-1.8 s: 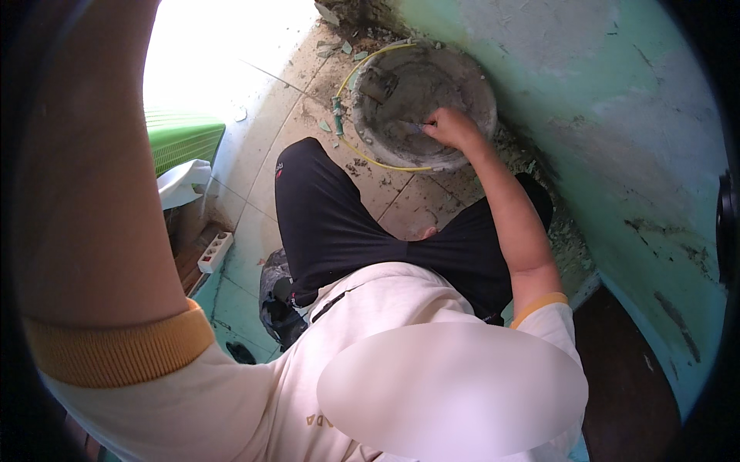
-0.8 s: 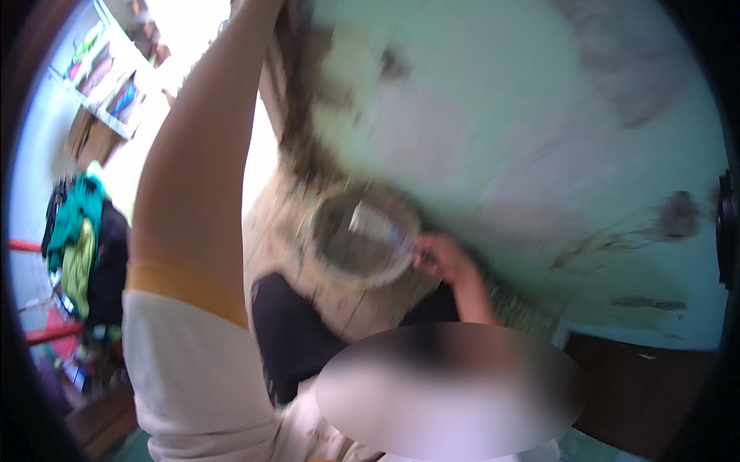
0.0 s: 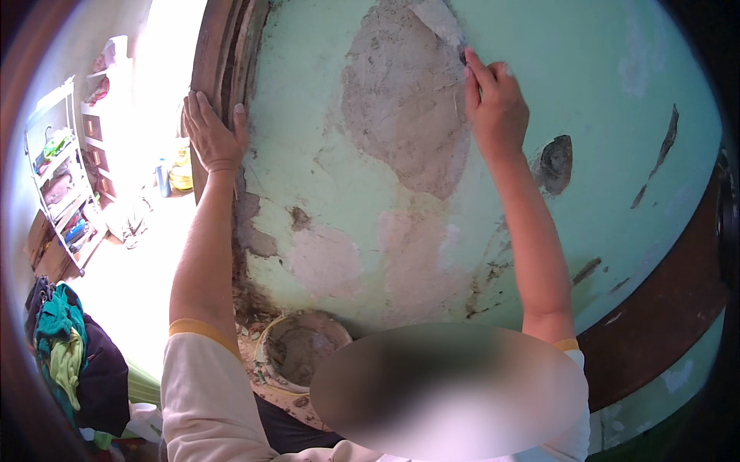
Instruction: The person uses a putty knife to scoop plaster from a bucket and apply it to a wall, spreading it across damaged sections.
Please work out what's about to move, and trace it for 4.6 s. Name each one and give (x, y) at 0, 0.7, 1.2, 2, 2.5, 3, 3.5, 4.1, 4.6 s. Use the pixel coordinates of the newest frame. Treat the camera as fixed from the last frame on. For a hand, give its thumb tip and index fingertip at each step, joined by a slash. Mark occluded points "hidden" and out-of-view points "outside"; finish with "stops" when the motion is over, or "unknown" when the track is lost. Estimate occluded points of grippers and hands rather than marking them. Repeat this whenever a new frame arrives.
putty knife with black handle: (453, 43) (475, 59) (461, 59) (471, 114) (453, 167) (410, 230) (287, 304) hidden hidden
wide plaster-crusted rectangular scraper: (278, 349) (278, 349) (278, 349) (278, 349) (278, 349) (278, 349) (278, 349) (292, 340) (310, 346)
left hand: (240, 105)/(200, 92) (238, 106)/(198, 94) (238, 106)/(199, 94) (240, 106)/(199, 93) (242, 103)/(202, 90) (218, 170)/(202, 157) (265, 278)/(273, 284) (216, 270)/(225, 275) (208, 269)/(215, 272)
right hand: (472, 78)/(473, 59) (481, 92)/(481, 71) (466, 94)/(468, 73) (471, 139)/(476, 118) (454, 192)/(457, 173) (411, 248)/(413, 234) (287, 294)/(282, 280) (287, 332)/(296, 340) (324, 341)/(328, 343)

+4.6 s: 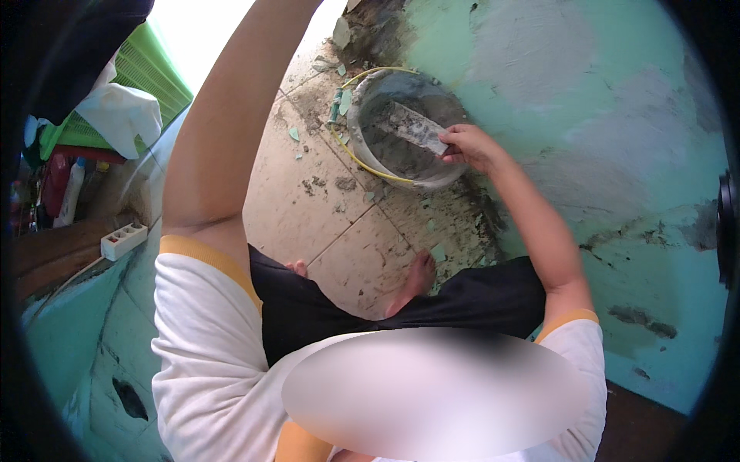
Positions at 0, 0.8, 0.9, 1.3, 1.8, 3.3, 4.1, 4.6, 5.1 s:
putty knife with black handle: hidden (452, 121) (458, 138) (466, 141) (427, 126) (398, 85) (446, 137) (398, 91) (378, 50)
wide plaster-crusted rectangular scraper: (416, 127) (459, 112) (456, 118) (457, 115) (464, 141) (468, 125) (438, 123) (463, 121) (475, 91)
left hand: outside (413, 145)/(442, 115) (415, 163)/(444, 135) (431, 162)/(455, 141) (400, 139)/(418, 122) (382, 105)/(386, 87) (427, 159)/(433, 142) (383, 109)/(383, 100) (430, 64)/(407, 74)
right hand: (439, 133)/(438, 140) (485, 141)/(473, 138) (484, 145)/(472, 142) (487, 151)/(476, 146) (490, 158)/(478, 157) (497, 151)/(489, 147) (481, 162)/(472, 144) (504, 152)/(505, 142) (508, 126)/(510, 122)

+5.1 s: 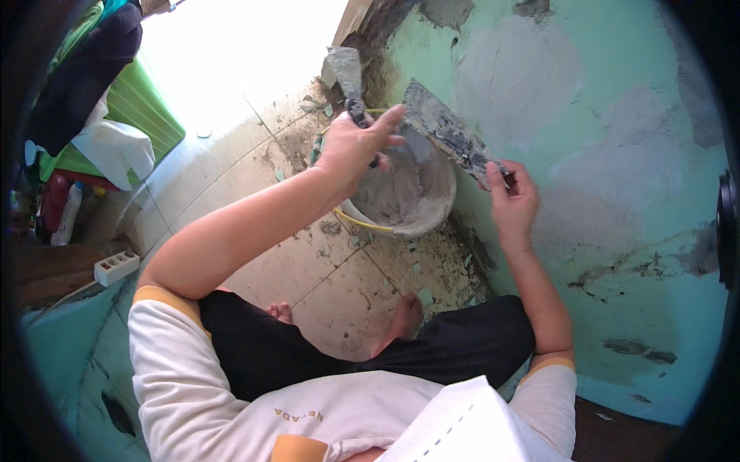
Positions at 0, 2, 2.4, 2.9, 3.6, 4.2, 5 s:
putty knife with black handle: (351, 95) outside outside (410, 3) (409, 4) outside outside
wide plaster-crusted rectangular scraper: (451, 134) hidden hidden hidden hidden hidden (706, 141)
left hand: (403, 108)/(384, 119) (464, 30)/(458, 35) (453, 34)/(438, 39) (458, 39)/(440, 44) (457, 39)/(450, 45) (439, 21)/(432, 29) outside/(385, 6)

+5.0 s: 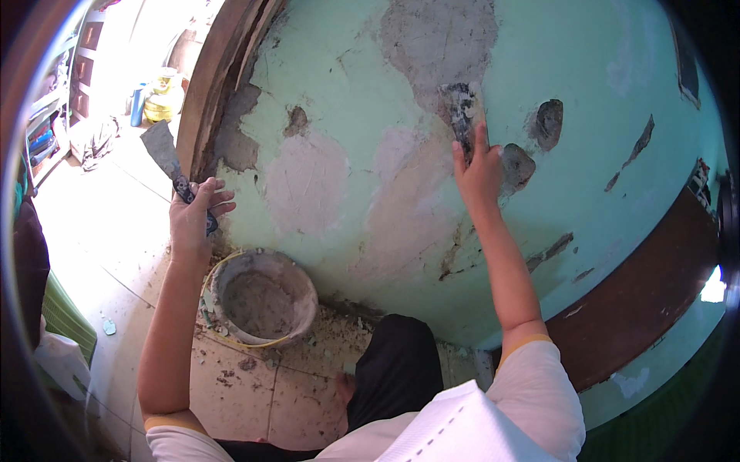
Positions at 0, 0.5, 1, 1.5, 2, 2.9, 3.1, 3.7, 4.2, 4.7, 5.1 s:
putty knife with black handle: (176, 173) (178, 178) (184, 174) (179, 175) (170, 179) (173, 177) (172, 184) (171, 185) (172, 188) (168, 177) (166, 183)
wide plaster-crusted rectangular scraper: (465, 113) (454, 93) (435, 37) (422, 26) (429, 38) (440, 6) (446, 72) (463, 54) (474, 7) outside (447, 68)
left hand: (212, 180)/(208, 185) (214, 181)/(206, 188) (218, 180)/(214, 185) (215, 181)/(211, 189) (205, 185)/(200, 193) (206, 183)/(202, 191) (203, 188)/(200, 196) (201, 188)/(198, 196) (204, 191)/(202, 198) (199, 182)/(200, 188) (198, 187)/(198, 192)
right hand: (457, 145)/(482, 123) (443, 125)/(469, 102) (427, 64)/(451, 41) (412, 47)/(437, 22) (423, 68)/(447, 46) (431, 37)/(457, 20) (439, 105)/(463, 84) (457, 84)/(481, 66) (466, 34)/(490, 22) (437, 18)/(466, 2) (439, 104)/(465, 80)

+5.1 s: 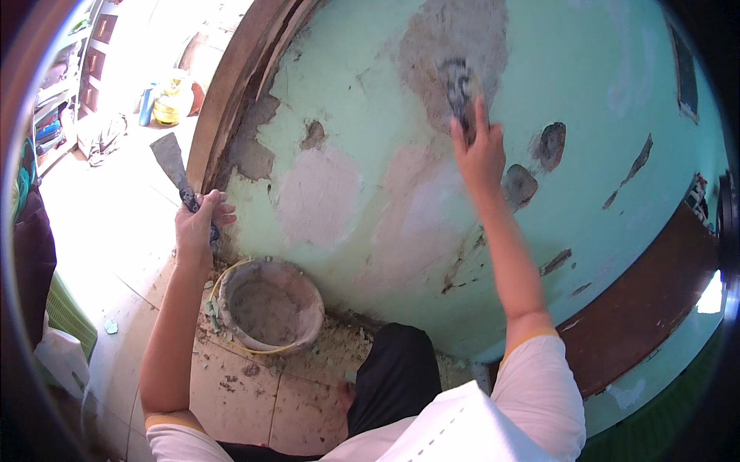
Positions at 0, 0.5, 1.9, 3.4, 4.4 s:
putty knife with black handle: (183, 186) (186, 183) (190, 192) (198, 182) (192, 187)
wide plaster-crusted rectangular scraper: (461, 90) (449, 118) (465, 127) (509, 43) (459, 142)
left hand: (216, 192)/(215, 198) (220, 190)/(217, 199) (221, 196)/(221, 201) (233, 192)/(225, 198) (226, 195)/(221, 201)
right hand: (453, 125)/(478, 103) (443, 150)/(465, 125) (458, 163)/(478, 138) (495, 62)/(522, 48) (449, 172)/(472, 149)

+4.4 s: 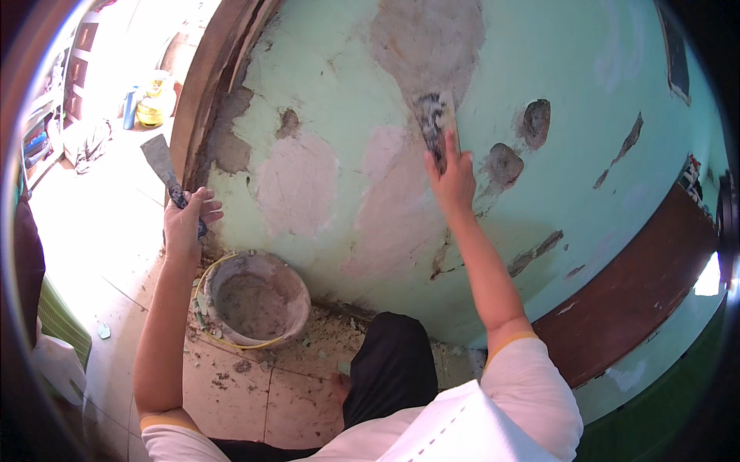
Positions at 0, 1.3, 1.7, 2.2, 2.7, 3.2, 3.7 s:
wide plaster-crusted rectangular scraper: (437, 124) (415, 81) (400, 33) (415, 44) (450, 120) (464, 152) (462, 127)
right hand: (428, 154)/(451, 130) (411, 114)/(432, 89) (394, 62)/(413, 36) (412, 76)/(428, 49) (449, 154)/(465, 125) (461, 184)/(477, 157) (453, 157)/(471, 134)

